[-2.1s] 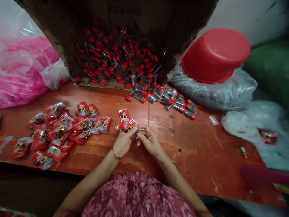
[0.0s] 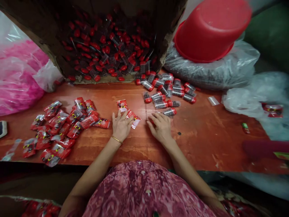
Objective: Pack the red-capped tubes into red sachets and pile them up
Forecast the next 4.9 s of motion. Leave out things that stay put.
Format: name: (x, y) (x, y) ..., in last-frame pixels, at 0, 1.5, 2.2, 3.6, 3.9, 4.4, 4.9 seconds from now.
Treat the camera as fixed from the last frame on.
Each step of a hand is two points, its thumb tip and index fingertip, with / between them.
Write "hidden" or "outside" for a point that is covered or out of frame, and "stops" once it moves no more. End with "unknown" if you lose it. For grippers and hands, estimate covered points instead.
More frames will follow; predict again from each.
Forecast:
red printed sachet: (134, 119) (137, 112) (135, 117) (141, 118) (138, 119) (136, 117) (120, 122)
red-capped clear tube: hidden (161, 121) (161, 118) (152, 128) (148, 127) (139, 124) (124, 123)
left hand: (132, 121)/(134, 118) (134, 117)/(132, 110) (138, 119)/(134, 123) (146, 125)/(142, 124) (146, 125)/(143, 123) (142, 121)/(142, 127) (128, 120)/(129, 123)
right hand: (149, 121)/(149, 117) (142, 113)/(141, 120) (161, 118)/(154, 114) (152, 128)/(151, 132) (150, 127)/(147, 129) (145, 126)/(143, 126) (133, 123)/(135, 124)

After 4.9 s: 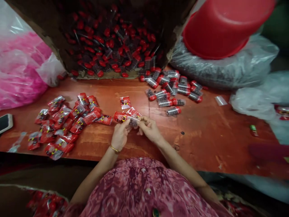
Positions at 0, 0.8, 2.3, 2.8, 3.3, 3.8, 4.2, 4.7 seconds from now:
red printed sachet: (124, 119) (97, 126) (89, 131) stops
red printed sachet: hidden (137, 118) (139, 115) (141, 114) (143, 116) (144, 115) (144, 112) (139, 115)
red-capped clear tube: (128, 121) (97, 126) (89, 131) stops
red-capped clear tube: (174, 111) (180, 110) (167, 115) (168, 114) (158, 126) (155, 124) (150, 119) (145, 118)
left hand: (132, 117)/(133, 120) (90, 123)/(103, 121) (142, 114)/(143, 119) (142, 111)/(140, 114) (145, 115)/(144, 119) (150, 118)/(146, 118) (148, 116)/(146, 118) (147, 115)/(145, 119)
right hand: (137, 121)/(138, 122) (163, 109)/(166, 108) (147, 114)/(146, 122) (165, 116)/(169, 116) (158, 126)/(158, 125) (153, 123)/(153, 122) (155, 120)/(154, 119) (147, 119)/(147, 119)

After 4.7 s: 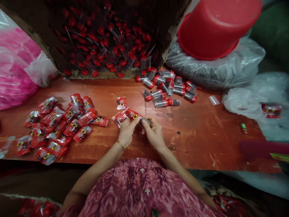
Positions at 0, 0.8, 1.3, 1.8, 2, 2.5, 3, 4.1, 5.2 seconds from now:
red sachet with tube inside: (100, 121) (100, 121) (100, 121) (100, 121) (100, 121) (118, 135) (122, 132) stops
red printed sachet: (135, 116) (131, 117) (130, 119) (125, 124) (97, 126) (84, 126) stops
red printed sachet: hidden hidden hidden hidden (129, 118) (129, 118) (130, 116) (136, 111) (142, 115)
red-capped clear tube: (140, 120) (137, 122) (134, 121) (107, 125) (97, 126) (83, 126) hidden hidden hidden
red-capped clear tube: (161, 103) (161, 103) (161, 103) (161, 103) (161, 103) (162, 106) (158, 113) (161, 114) (157, 126)
left hand: (142, 117)/(140, 120) (137, 115)/(138, 118) (138, 119)/(140, 121) (128, 121)/(133, 124) (102, 121)/(109, 123) (106, 122)/(111, 122) (131, 117)/(131, 116) (135, 112)/(133, 109) (142, 112)/(138, 117)
right hand: (142, 121)/(143, 120) (141, 124)/(139, 123) (139, 124)/(137, 122) (124, 130)/(133, 129) (131, 119)/(133, 121) (159, 110)/(158, 104) (154, 116)/(155, 111) (140, 112)/(139, 119) (161, 127)/(155, 125)

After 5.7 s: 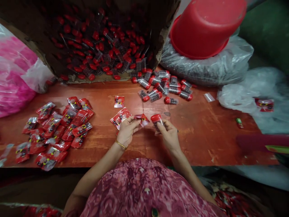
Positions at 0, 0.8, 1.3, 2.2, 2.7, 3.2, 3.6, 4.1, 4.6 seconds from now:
red printed sachet: (142, 119) (139, 118) (146, 121) (148, 125) (145, 121) (137, 120) (136, 117) (140, 118) (133, 113)
red-capped clear tube: (158, 122) (160, 123) (159, 127) (154, 132) (151, 127) (142, 125) (138, 122) (140, 118) (135, 119)
left hand: (143, 120)/(139, 118) (139, 114)/(138, 119) (145, 120)/(145, 122) (147, 124)/(145, 121) (147, 120)/(145, 120) (144, 119)/(143, 121) (137, 116)/(140, 121) (145, 125)/(143, 122) (136, 115)/(137, 120)
right hand: (157, 122)/(156, 123) (161, 122)/(158, 128) (160, 127)/(157, 130) (154, 132)/(156, 138) (151, 127)/(150, 130) (147, 125)/(146, 127) (144, 125)/(143, 127) (144, 115)/(144, 116) (140, 125)/(139, 131)

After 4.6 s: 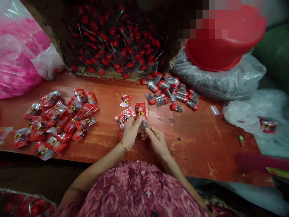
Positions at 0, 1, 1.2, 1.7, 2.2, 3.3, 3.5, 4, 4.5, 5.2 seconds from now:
red printed sachet: (141, 115) (68, 107) hidden hidden hidden hidden hidden hidden hidden hidden
red printed sachet: (128, 115) (128, 115) (128, 115) (132, 117) (133, 112) (144, 114) (144, 114) (147, 119) (145, 116) (141, 113)
red-capped clear tube: (177, 108) (177, 108) (177, 108) (177, 108) (177, 108) (177, 108) (170, 117) (157, 132) (152, 125) (145, 121)
left hand: (144, 117)/(143, 122) (76, 112)/(72, 113) (81, 109)/(67, 102) (131, 117)/(131, 115) (133, 114)/(134, 109) (144, 110)/(142, 113) (143, 109)/(141, 112) (147, 115)/(144, 119) (153, 120)/(147, 116) (149, 115)/(147, 117)
right hand: (146, 128)/(143, 133) (142, 126)/(140, 130) (132, 132)/(133, 129) (138, 126)/(136, 126) (137, 115)/(135, 118) (174, 110)/(176, 105) (170, 118)/(168, 115) (159, 125)/(155, 133) (157, 121)/(152, 123) (151, 120)/(150, 120)

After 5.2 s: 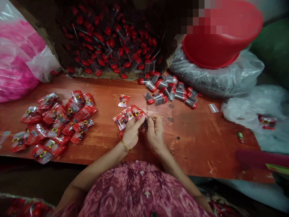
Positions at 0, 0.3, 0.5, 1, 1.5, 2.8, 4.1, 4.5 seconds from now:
red printed sachet: (139, 114) (138, 114) (131, 113) (125, 118) (79, 97) (67, 92) stops
red printed sachet: hidden (128, 117) (128, 117) (128, 117) (128, 117) (128, 117) (145, 114) (141, 113)
red-capped clear tube: (143, 121) (142, 120) (139, 119) (127, 120) (79, 97) (67, 92) stops
red-capped clear tube: (161, 101) (161, 101) (161, 101) (161, 101) (161, 101) (157, 116) stops
left hand: (146, 116)/(145, 118) (147, 118)/(145, 120) (140, 114)/(141, 117) (135, 120)/(136, 123) (74, 97)/(88, 99) (131, 113)/(131, 113) (136, 115)/(131, 107) (143, 114)/(137, 118)
right hand: (149, 120)/(148, 120) (149, 120)/(148, 121) (146, 121)/(144, 118) (130, 124)/(137, 124) (148, 105)/(146, 100) (146, 124)/(143, 123) (150, 111)/(148, 120) (145, 113)/(146, 123)

